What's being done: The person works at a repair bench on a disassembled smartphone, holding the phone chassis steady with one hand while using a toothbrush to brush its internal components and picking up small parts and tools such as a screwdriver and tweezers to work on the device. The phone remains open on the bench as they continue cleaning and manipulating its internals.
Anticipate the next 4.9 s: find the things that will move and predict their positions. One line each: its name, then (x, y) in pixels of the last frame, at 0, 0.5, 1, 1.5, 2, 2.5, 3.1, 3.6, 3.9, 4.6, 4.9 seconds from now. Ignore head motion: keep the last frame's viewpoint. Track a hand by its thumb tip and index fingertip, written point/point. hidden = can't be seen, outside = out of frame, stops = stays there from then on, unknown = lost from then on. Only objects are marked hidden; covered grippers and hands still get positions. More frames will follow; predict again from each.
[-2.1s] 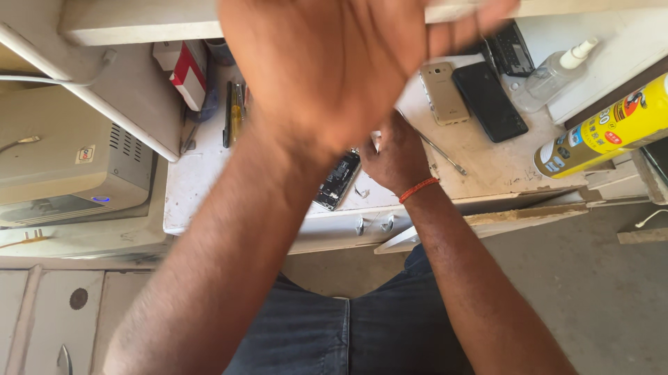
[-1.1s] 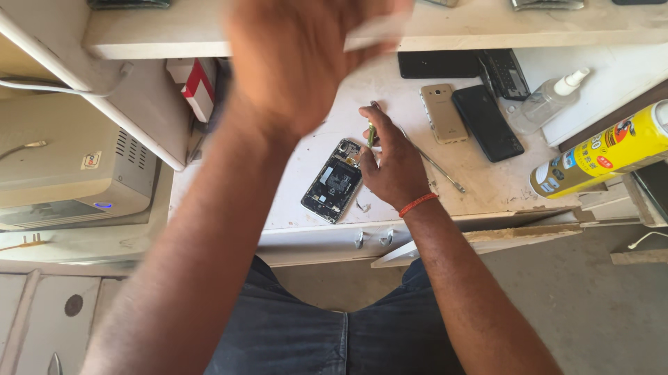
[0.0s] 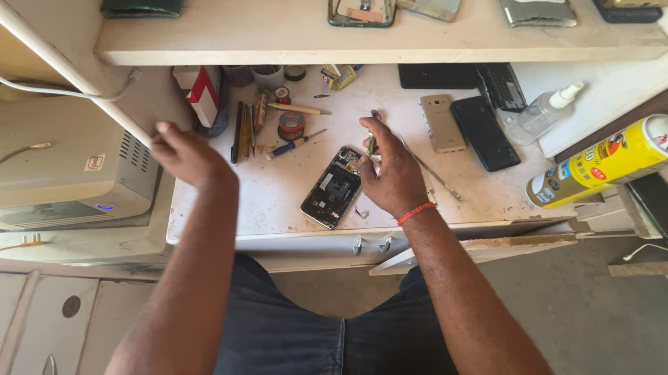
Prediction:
small yellow-green precision screwdriver: (372, 144) (372, 144) (374, 143) (374, 140) (373, 139) (367, 137) (376, 136) (376, 139) (381, 137) (385, 135) (393, 135)
left hand: (152, 115)/(171, 123) (373, 185)/(368, 169) (273, 144)/(254, 139) (337, 179)/(310, 183) (329, 178)/(303, 187) (328, 173)/(303, 185) stops
right hand: (364, 162)/(363, 120) (370, 165)/(367, 121) (366, 160)/(366, 119) (367, 146)/(368, 117) (365, 145)/(367, 117) (369, 146)/(360, 112) (372, 145)/(373, 111) (372, 145)/(372, 111) (376, 144)/(381, 106) (380, 142)/(388, 103) (390, 141)/(404, 102)

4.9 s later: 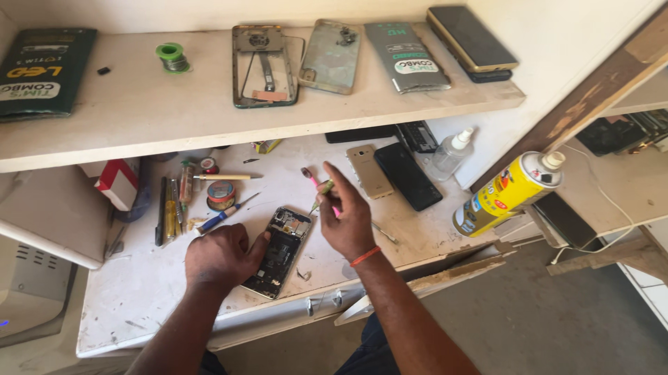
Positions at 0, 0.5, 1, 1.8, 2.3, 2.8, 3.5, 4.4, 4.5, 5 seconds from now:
small yellow-green precision screwdriver: (323, 193) (311, 193) (311, 192) (299, 198) (299, 196) stops
right hand: (321, 197)/(327, 162) (306, 200)/(310, 166) (306, 199)/(307, 164) (298, 208)/(286, 179) (293, 204)/(287, 175) (293, 203)/(281, 180) (299, 201)/(286, 167) stops

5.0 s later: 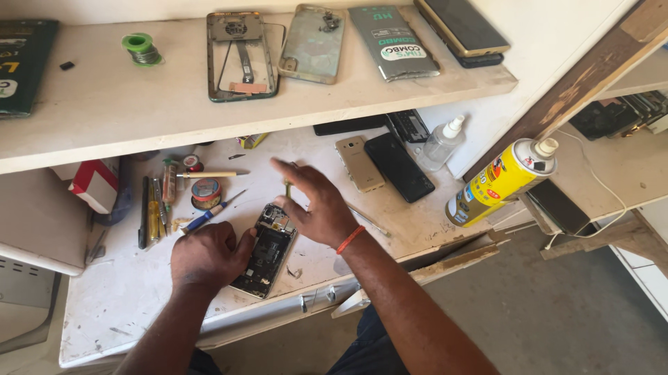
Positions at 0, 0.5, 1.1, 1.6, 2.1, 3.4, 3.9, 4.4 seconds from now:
small yellow-green precision screwdriver: (288, 189) (289, 188) (285, 185) (281, 186) (275, 193) (276, 188) stops
right hand: (286, 196)/(277, 161) (285, 199)/(280, 161) (284, 194)/(275, 161) (276, 198)/(270, 163) (279, 198)/(256, 176) (271, 199)/(254, 168) (274, 197)/(257, 160) (276, 195)/(258, 161)

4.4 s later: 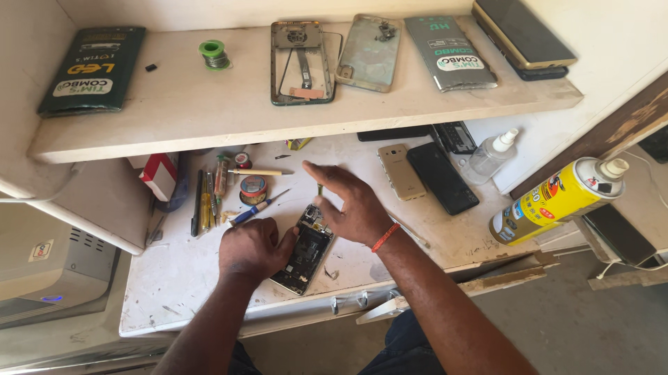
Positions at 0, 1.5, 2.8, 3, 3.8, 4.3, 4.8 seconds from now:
small yellow-green precision screwdriver: (319, 189) (331, 186) (305, 192) (305, 194) (314, 190) (314, 188) (309, 193)
right hand: (319, 197)/(306, 163) (329, 191)/(322, 155) (300, 203)/(289, 172) (298, 200)/(286, 172) (300, 201)/(300, 172) (297, 199)/(305, 168) (304, 205)/(291, 170)

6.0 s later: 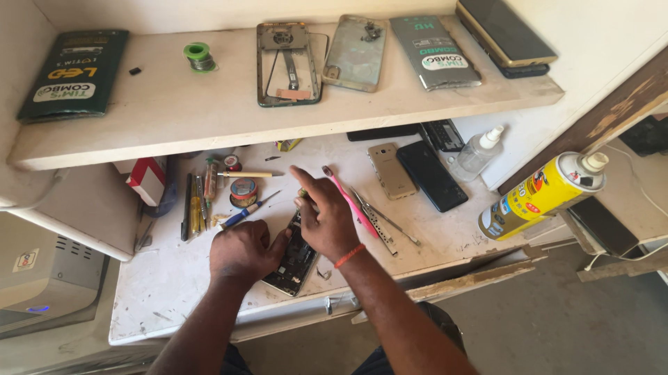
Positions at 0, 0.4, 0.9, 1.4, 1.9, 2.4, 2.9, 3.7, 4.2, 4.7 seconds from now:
small yellow-green precision screwdriver: (303, 194) (298, 199) (301, 197) (289, 196) (290, 194) (294, 194) (292, 197) (290, 195) (290, 205) (292, 206)
right hand: (300, 201)/(293, 165) (294, 204)/(291, 172) (297, 202)/(294, 167) (292, 204)/(277, 170) (293, 202)/(278, 170) (294, 202)/(282, 169) (290, 205)/(281, 172) (291, 204)/(277, 171) (288, 208)/(273, 178) (284, 209)/(268, 180)

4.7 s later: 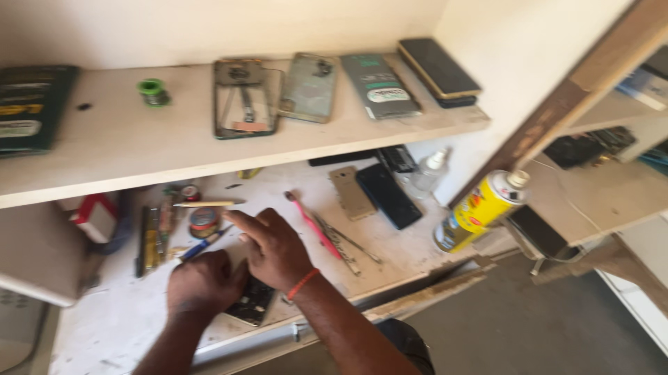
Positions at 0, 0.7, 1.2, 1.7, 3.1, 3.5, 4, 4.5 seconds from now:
small yellow-green precision screwdriver: (253, 234) (255, 235) (259, 224) (258, 222) (267, 217) (266, 222) (262, 226) (261, 223)
right hand: (245, 238)/(227, 210) (249, 238)/(237, 206) (253, 231)/(242, 200) (257, 231)/(236, 199) (260, 225)/(256, 189) (269, 222)/(258, 190) (262, 231)/(250, 200) (259, 230)/(246, 201)

